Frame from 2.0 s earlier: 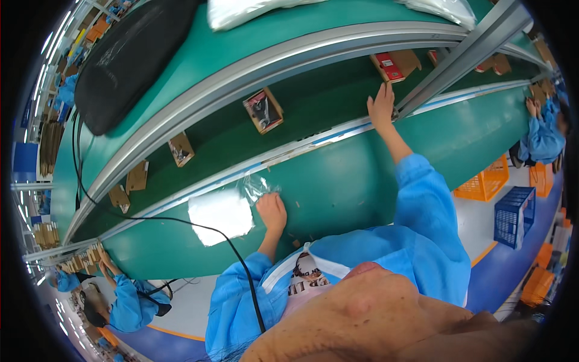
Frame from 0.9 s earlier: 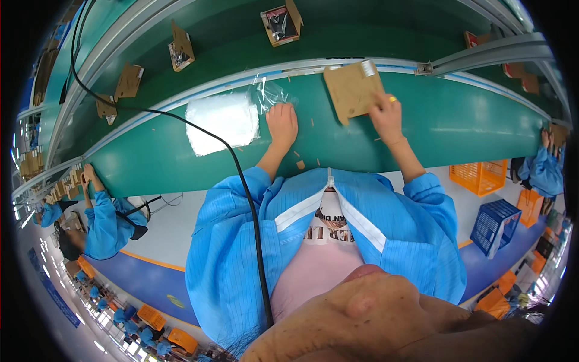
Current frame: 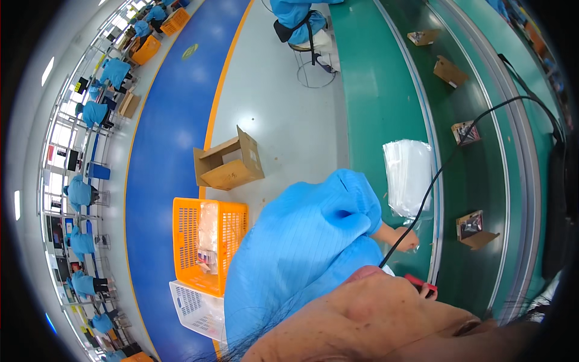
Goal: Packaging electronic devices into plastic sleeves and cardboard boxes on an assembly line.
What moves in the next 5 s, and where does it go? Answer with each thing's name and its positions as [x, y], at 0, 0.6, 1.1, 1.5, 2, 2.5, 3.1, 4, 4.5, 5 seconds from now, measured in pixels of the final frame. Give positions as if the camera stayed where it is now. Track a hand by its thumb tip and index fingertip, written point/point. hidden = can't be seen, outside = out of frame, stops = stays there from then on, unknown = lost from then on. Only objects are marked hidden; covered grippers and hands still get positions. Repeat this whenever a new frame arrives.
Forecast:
small brown cardboard box: [415, 321] [411, 334] hidden hidden hidden [404, 337] [421, 281] [487, 292] stops
red device with black screen: [422, 286] [424, 258] [419, 261] [414, 255] [423, 262] [443, 285] [432, 272] [474, 289] stops
clear plastic sleeve: [423, 233] [431, 229] [433, 237] [416, 250] [423, 263] [445, 282] [436, 270] [474, 289] stops
left hand: [410, 247]/[411, 247] [419, 232]/[419, 235] [411, 273]/[414, 271] [400, 299]/[407, 294] [423, 261]/[424, 262] [431, 279]/[439, 278] [411, 263]/[419, 256] [410, 258]/[423, 251] [409, 259]/[419, 253] [405, 251]/[419, 248]
right hand: [428, 281]/[434, 284] [412, 268]/[412, 267] [421, 271]/[418, 268] [416, 279]/[414, 274] [392, 292]/[398, 288] [398, 339]/[404, 345] [406, 279]/[407, 280] [452, 297]/[449, 301] [430, 331]/[428, 338] [437, 329]/[436, 338]

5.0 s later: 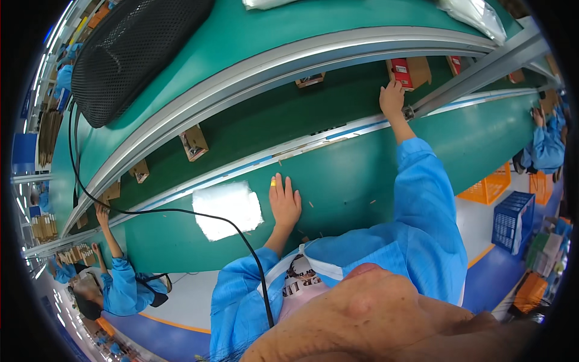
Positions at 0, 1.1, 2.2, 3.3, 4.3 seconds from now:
small brown cardboard box: [409, 72] [329, 163] [381, 142] [381, 142] [318, 168]
red device with black screen: hidden hidden [294, 220] [294, 237] [313, 206]
clear plastic sleeve: hidden hidden [265, 216] [287, 252] [312, 207]
left hand: [297, 192]/[288, 179] [294, 190]/[283, 178] [297, 195]/[296, 194] [318, 213]/[319, 209] [322, 182]/[318, 175]
right hand: [383, 89]/[393, 83] [364, 159]/[355, 148] [338, 163]/[336, 162] [328, 193]/[323, 189] [340, 174]/[342, 172]

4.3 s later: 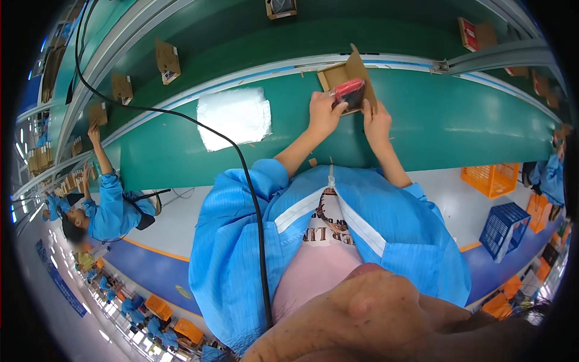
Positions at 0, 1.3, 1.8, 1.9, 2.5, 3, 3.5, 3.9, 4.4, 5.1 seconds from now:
small brown cardboard box: [348, 80] [249, 34] stops
small brown cardboard box: [476, 34] hidden hidden hidden [377, 20] [368, 90] [432, 92] stops
red device with black screen: [349, 94] [245, 35] stops
red device with black screen: hidden hidden hidden hidden hidden hidden [390, 84] [382, 82] [348, 104] [326, 111]
clear plastic sleeve: [348, 94] [245, 35] stops
left hand: [345, 104]/[341, 96] [319, 92]/[314, 84] [318, 97]/[309, 84] [320, 96]/[311, 83] [319, 97]/[309, 83] [318, 95]/[313, 89] [308, 107]/[285, 94] [330, 119]/[326, 106] [313, 110]/[312, 109] [333, 127]/[334, 122]
right hand: [366, 101]/[367, 101] [453, 38]/[458, 40] [421, 30]/[425, 30] [397, 31]/[400, 31] [409, 25]/[413, 27] [393, 90]/[401, 89] [442, 132]/[437, 139] [370, 82]/[385, 56] [365, 104]/[363, 109] [351, 111]/[341, 122]

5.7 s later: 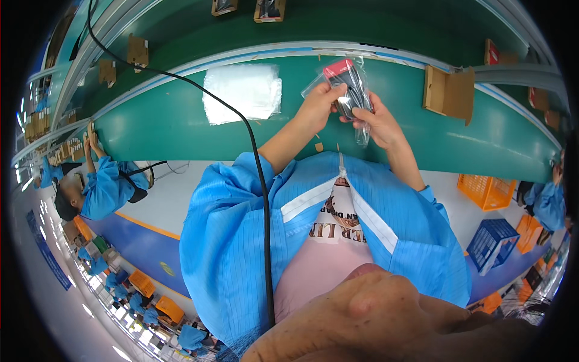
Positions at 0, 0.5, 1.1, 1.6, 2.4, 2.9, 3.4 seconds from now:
small brown cardboard box: [449, 92] [450, 92] [398, 77] [401, 52] outside stops
red device with black screen: [347, 89] [354, 42] [374, 76] [381, 57] [378, 7] stops
clear plastic sleeve: [351, 95] [362, 42] [375, 71] [382, 56] [378, 7] stops
clear plastic sleeve: [313, 87] [343, 90] [317, 87] [335, 82] [329, 77] [328, 63] [332, 66]
left hand: [344, 85]/[345, 87] [352, 52]/[347, 41] [364, 84]/[356, 65] [336, 75]/[330, 61] [313, 52]/[312, 52] [345, 90]/[342, 88] [345, 93]/[342, 90]
right hand: [356, 107]/[354, 94] [454, 109]/[453, 112] [393, 98]/[393, 100] [407, 72]/[403, 80] [349, 93]/[348, 96] [348, 79]/[351, 91] [433, 46]/[442, 52]

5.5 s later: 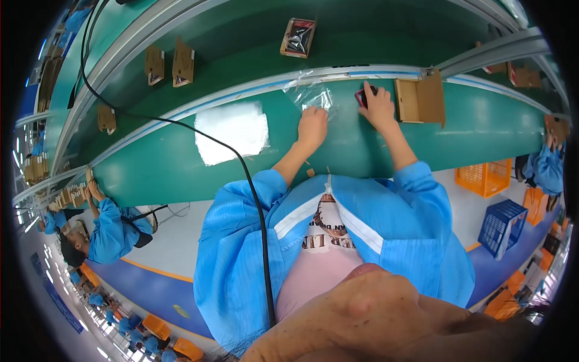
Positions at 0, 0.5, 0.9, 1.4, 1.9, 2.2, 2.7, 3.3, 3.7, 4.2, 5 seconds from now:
small brown cardboard box: [420, 98] [420, 98] [420, 98] [420, 98] [420, 98] [420, 98] [420, 98] [343, 96] [337, 97] [361, 44] [335, 121]
red device with black screen: [366, 97] [340, 118] [340, 119] [339, 120] [355, 117] [357, 106] [329, 98] [356, 103] [336, 99] [372, 43] [323, 110]
clear plastic sleeve: [309, 93] [295, 100] [300, 98] [302, 94] [348, 106] [355, 105] [338, 102] [356, 101] [337, 100] [372, 43] [323, 110]
left hand: [326, 116]/[324, 116] [317, 113]/[318, 114] [308, 107]/[304, 102] [307, 107]/[307, 105] [342, 126]/[344, 122] [316, 116]/[318, 120] [305, 103]/[310, 101] [334, 108]/[328, 102] [321, 113]/[325, 96] [316, 111]/[312, 94] [314, 109]/[311, 94]
right hand: [362, 112]/[368, 83] [347, 128]/[351, 126] [341, 131]/[350, 129] [340, 131]/[347, 128] [358, 112]/[342, 117] [345, 114]/[337, 112] [403, 132]/[407, 133] [354, 115]/[351, 118] [349, 115]/[349, 114] [344, 58]/[351, 54] [354, 165]/[364, 156]

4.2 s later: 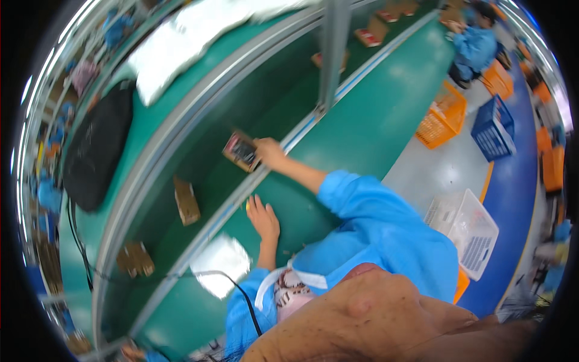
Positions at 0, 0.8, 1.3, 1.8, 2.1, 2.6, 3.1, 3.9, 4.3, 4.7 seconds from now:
small brown cardboard box: [242, 150] [239, 223] stops
red device with black screen: [242, 149] [237, 218] stops
clear plastic sleeve: [242, 149] [237, 218] stops
right hand: [258, 155]/[260, 149] [325, 223]/[325, 212] [324, 223]/[324, 211] [326, 223]/[325, 212] stops

